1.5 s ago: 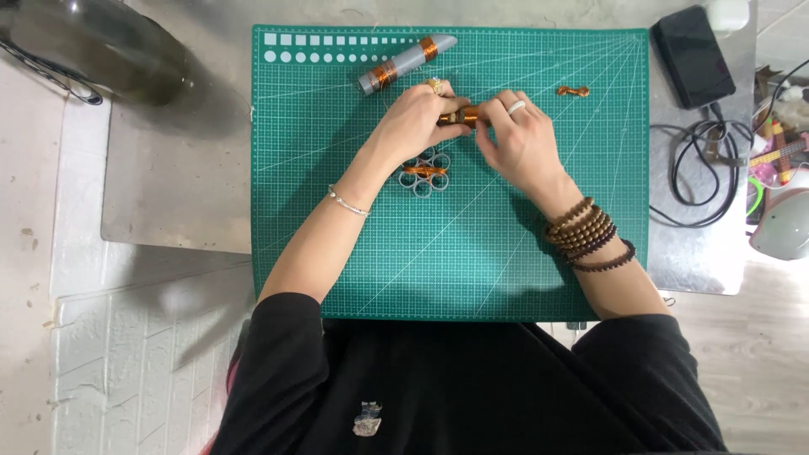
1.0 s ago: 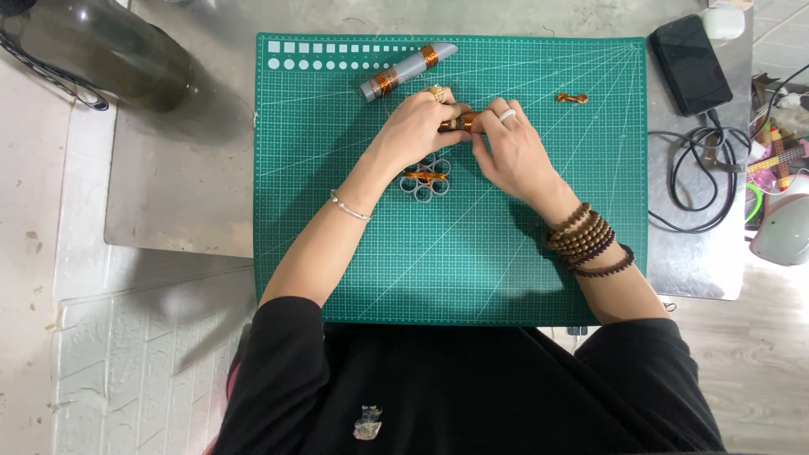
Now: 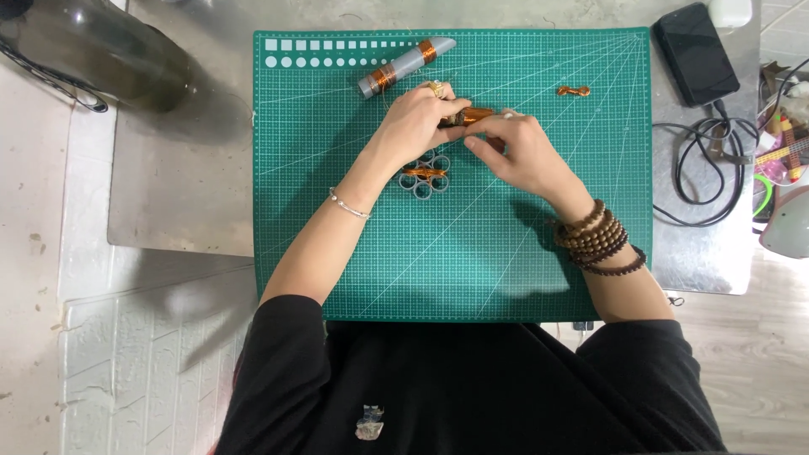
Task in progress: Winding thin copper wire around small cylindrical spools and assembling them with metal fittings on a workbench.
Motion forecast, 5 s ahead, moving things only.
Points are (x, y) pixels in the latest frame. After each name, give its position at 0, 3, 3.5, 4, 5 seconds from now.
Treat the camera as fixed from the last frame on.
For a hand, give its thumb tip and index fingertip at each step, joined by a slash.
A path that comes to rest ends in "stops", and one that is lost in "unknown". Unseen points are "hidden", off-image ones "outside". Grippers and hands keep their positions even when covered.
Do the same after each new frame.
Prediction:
left hand: (469, 133)/(469, 105) (466, 115)/(463, 96) unknown
right hand: (468, 143)/(464, 142) (506, 102)/(507, 103) unknown

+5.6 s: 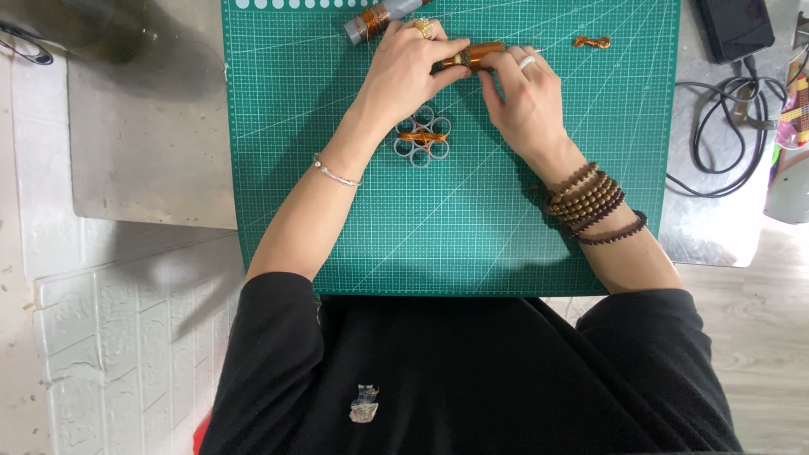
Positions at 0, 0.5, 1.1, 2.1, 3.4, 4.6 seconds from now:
copper-wound spool with pointed metal tip: (483, 54) (481, 59) (482, 64) (488, 72) (486, 87) (489, 85)
left hand: (466, 71)/(467, 39) (465, 74)/(469, 42) (464, 80)/(470, 47) (473, 87)/(469, 70) (470, 94)/(463, 80) (467, 93)/(476, 65)
right hand: (484, 67)/(484, 63) (484, 74)/(490, 73) (497, 78)/(509, 81) (490, 91)/(495, 66) (498, 83)/(483, 91) (583, 79)/(564, 101)

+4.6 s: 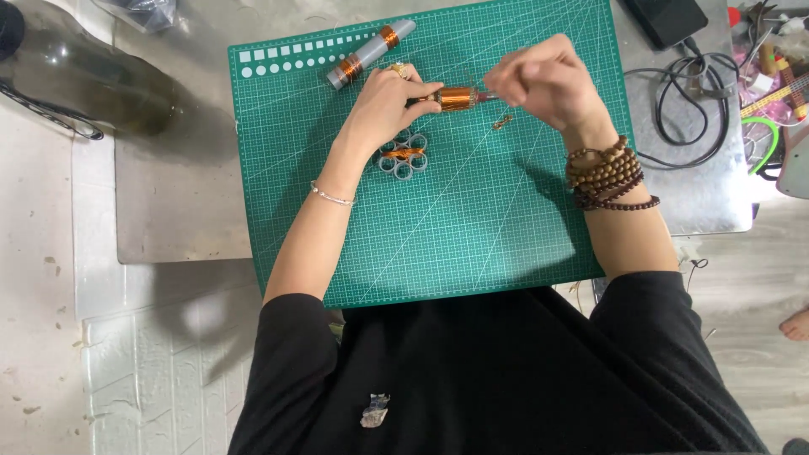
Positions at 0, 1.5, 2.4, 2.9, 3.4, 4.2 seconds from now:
thin copper wire strand: (485, 85) (586, 50) (596, 65) hidden hidden hidden
right hand: (515, 66)/(505, 88) outside/(695, 23) (751, 8)/(748, 20) unknown

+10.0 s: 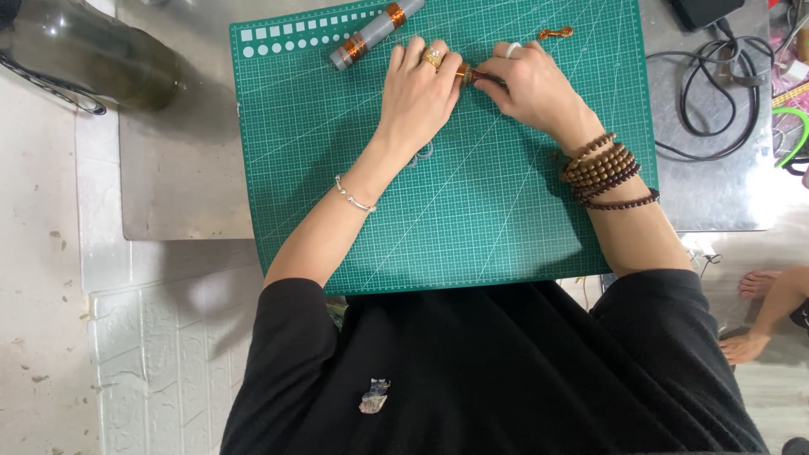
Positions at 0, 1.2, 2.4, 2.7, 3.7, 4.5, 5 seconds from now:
copper-wound spool with pointed metal tip: (464, 75) (461, 77) (447, 78) stops
left hand: (455, 71)/(451, 66) (479, 81)/(478, 88) (429, 66)/(426, 71) (436, 82)/(415, 81) (429, 82)/(422, 81) (431, 86)/(432, 90) (434, 87)/(422, 88)
right hand: (478, 81)/(484, 79) (482, 76)/(480, 71) (498, 48)/(496, 58) (502, 42)/(499, 61) (505, 40)/(501, 57) (497, 50)/(495, 61) (492, 57)/(493, 66)

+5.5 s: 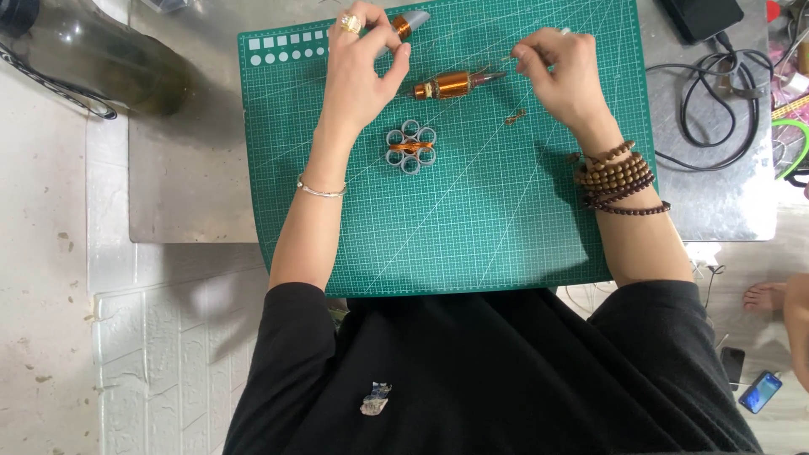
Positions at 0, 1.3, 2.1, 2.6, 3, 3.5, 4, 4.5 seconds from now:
thin copper wire strand: (493, 63) (521, 55) (503, 45) (497, 42) (485, 50) (493, 55) (495, 55) (522, 46)
left hand: (407, 45)/(396, 59) (404, 108)/(398, 92) (410, 58)/(409, 60) (408, 77)/(416, 62) (407, 86)/(415, 84) (398, 70)/(400, 65) (412, 64)/(407, 68) (403, 64)/(400, 66)
right hand: (517, 46)/(513, 58) outside/(582, 17) (556, 38)/(546, 36) (513, 63)/(505, 54) (492, 76)/(481, 71) (522, 37)/(510, 42) (529, 33)/(517, 38) (576, 3)/(558, 7)

